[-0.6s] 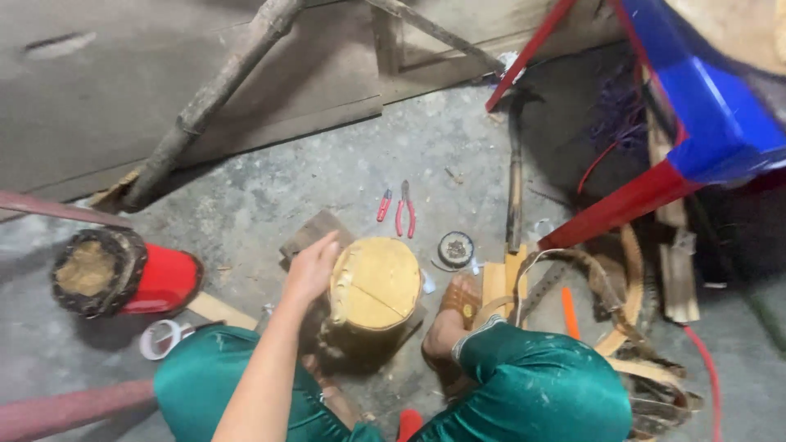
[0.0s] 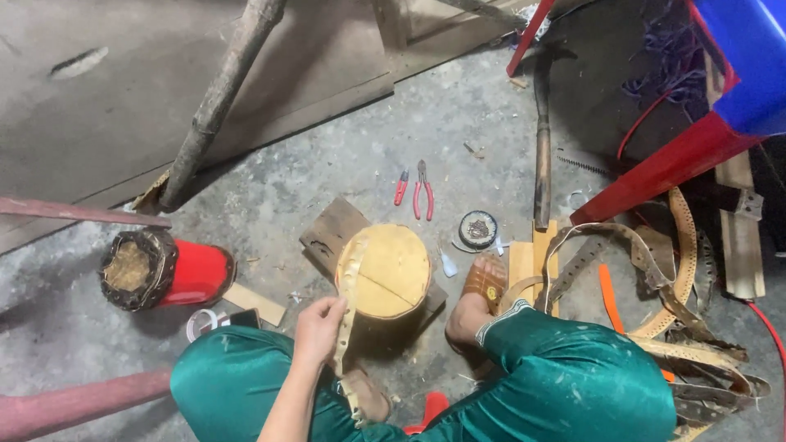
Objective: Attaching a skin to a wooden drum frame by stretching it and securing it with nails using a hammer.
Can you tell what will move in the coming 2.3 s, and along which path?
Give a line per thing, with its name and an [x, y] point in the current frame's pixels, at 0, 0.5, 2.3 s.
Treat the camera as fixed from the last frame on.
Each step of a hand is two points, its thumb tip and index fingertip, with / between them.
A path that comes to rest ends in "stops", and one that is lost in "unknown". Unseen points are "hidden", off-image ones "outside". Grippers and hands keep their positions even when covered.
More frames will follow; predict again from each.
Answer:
pale perforated hide strip: [346, 309] [347, 301] [260, 256]
left hand: [341, 305]/[344, 311] [342, 304]/[348, 309] [285, 309]/[287, 304]
right hand: [647, 404]/[667, 390] [559, 289]/[573, 258] [520, 404]/[532, 390]

